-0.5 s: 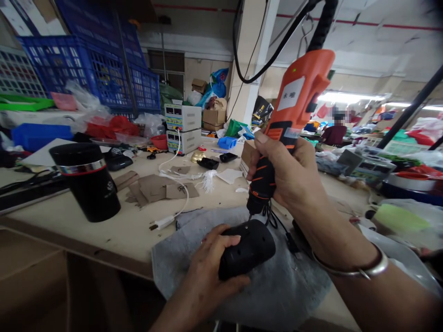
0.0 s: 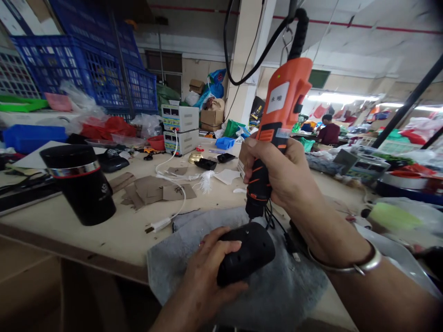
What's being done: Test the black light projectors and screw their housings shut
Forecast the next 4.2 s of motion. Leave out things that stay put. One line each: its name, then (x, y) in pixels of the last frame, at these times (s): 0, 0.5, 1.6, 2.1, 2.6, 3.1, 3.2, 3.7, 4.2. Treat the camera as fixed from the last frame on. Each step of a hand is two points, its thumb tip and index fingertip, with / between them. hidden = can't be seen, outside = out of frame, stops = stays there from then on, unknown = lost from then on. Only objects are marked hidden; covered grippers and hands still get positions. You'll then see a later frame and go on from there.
black light projector: (246, 253) (248, 256) (243, 255) (243, 249) (241, 246) (241, 246) (241, 246) (240, 243) (234, 275)
orange and black electric screwdriver: (275, 136) (300, 136) (373, 126) (319, 129) (301, 129) (300, 129) (300, 127) (306, 134) (250, 165)
left hand: (238, 283)/(239, 249) (240, 284)/(240, 248) (232, 249)/(237, 238) (242, 265)/(240, 236) (240, 263)/(237, 234) (240, 264)/(236, 234) (240, 265)/(237, 234) (240, 261)/(235, 234) (222, 328)/(208, 238)
right hand: (246, 142)/(257, 160) (260, 150)/(265, 162) (317, 139)/(318, 151) (275, 143)/(277, 145) (263, 140)/(264, 144) (260, 143)/(263, 145) (257, 146)/(261, 145) (263, 151)/(267, 160) (292, 161)/(263, 154)

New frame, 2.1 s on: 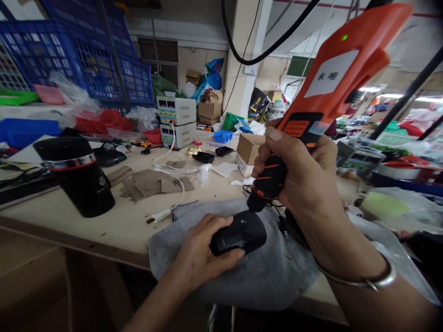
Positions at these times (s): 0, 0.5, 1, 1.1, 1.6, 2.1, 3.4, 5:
black light projector: (238, 235) (237, 233) (237, 233) (237, 233) (236, 231) (228, 256) hidden hidden
orange and black electric screwdriver: (310, 115) (293, 116) (292, 115) (292, 113) (299, 121) (244, 154) (244, 154) hidden
left hand: (237, 250)/(235, 223) (235, 249)/(233, 222) (235, 249)/(232, 222) (235, 250)/(233, 222) (236, 246)/(231, 222) (215, 301)/(204, 225) unknown
right hand: (267, 130)/(269, 133) (256, 127)/(257, 132) (252, 130)/(256, 133) (250, 134)/(254, 133) (257, 139)/(260, 148) (284, 148)/(258, 144) unknown

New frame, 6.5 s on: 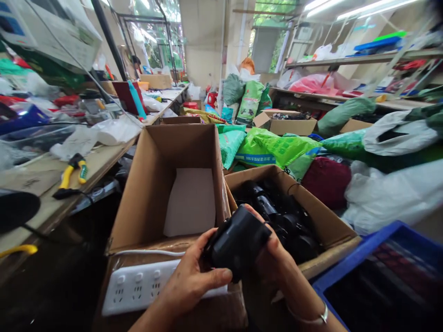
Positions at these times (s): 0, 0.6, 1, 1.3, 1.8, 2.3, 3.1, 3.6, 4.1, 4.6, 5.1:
black light projector: (237, 243) (220, 235) (211, 222) (201, 225) (109, 212) (128, 232) (144, 210) (140, 214) (160, 220) (175, 241) (174, 253)
left hand: (231, 272)/(221, 231) (210, 255)/(202, 238) (203, 245)/(194, 231) (186, 250)/(179, 228) (100, 254)/(99, 236) (121, 258)/(121, 240) (136, 231)/(131, 217) (133, 236)/(128, 221) (149, 238)/(141, 222) (182, 261)/(188, 241) (171, 240)/(175, 227)
right hand: (265, 241)/(242, 213) (214, 260)/(229, 211) (269, 275)/(271, 250) (258, 242)/(255, 241) (222, 267)/(217, 267) (210, 295)/(201, 297) (209, 287)/(202, 292) (209, 282)/(201, 286) (209, 278)/(209, 282) (207, 276)/(219, 225) (238, 236)/(215, 258)

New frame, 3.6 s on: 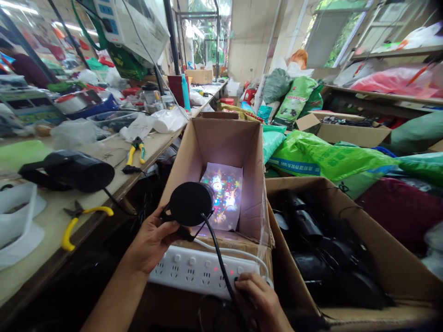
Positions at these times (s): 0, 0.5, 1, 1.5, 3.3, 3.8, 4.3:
black light projector: (191, 203) (212, 213) (243, 241) (262, 253) hidden hidden hidden
left hand: (184, 223)/(177, 206) (196, 228)/(187, 210) (224, 261)/(232, 242) (219, 237)/(219, 224) (249, 271)/(238, 235) (248, 273)/(240, 243) (247, 268)/(240, 243)
right hand: (242, 289)/(235, 291) (244, 286)/(244, 289) (254, 287)/(262, 234) (285, 253)/(257, 269) unknown

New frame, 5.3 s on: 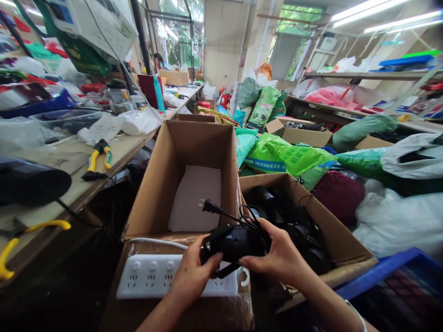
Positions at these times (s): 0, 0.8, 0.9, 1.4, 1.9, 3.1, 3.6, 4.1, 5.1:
black light projector: (235, 243) (214, 251) (216, 250) (223, 244) (221, 216) (188, 223) (186, 240) (191, 239) (204, 228)
left hand: (223, 251)/(218, 239) (198, 261)/(198, 250) (198, 261)/(197, 249) (187, 260)/(184, 240) (178, 250)/(174, 231) (166, 241)/(164, 227) (176, 232)/(178, 219) (175, 240)/(175, 228) (193, 247)/(190, 237)
right hand: (242, 260)/(245, 226) (281, 207)/(299, 188) (276, 212)/(277, 193) (248, 259)/(261, 194) (200, 300)/(196, 268) (222, 286)/(213, 284) (219, 285)/(213, 280) (219, 285)/(215, 280) (229, 252)/(232, 221)

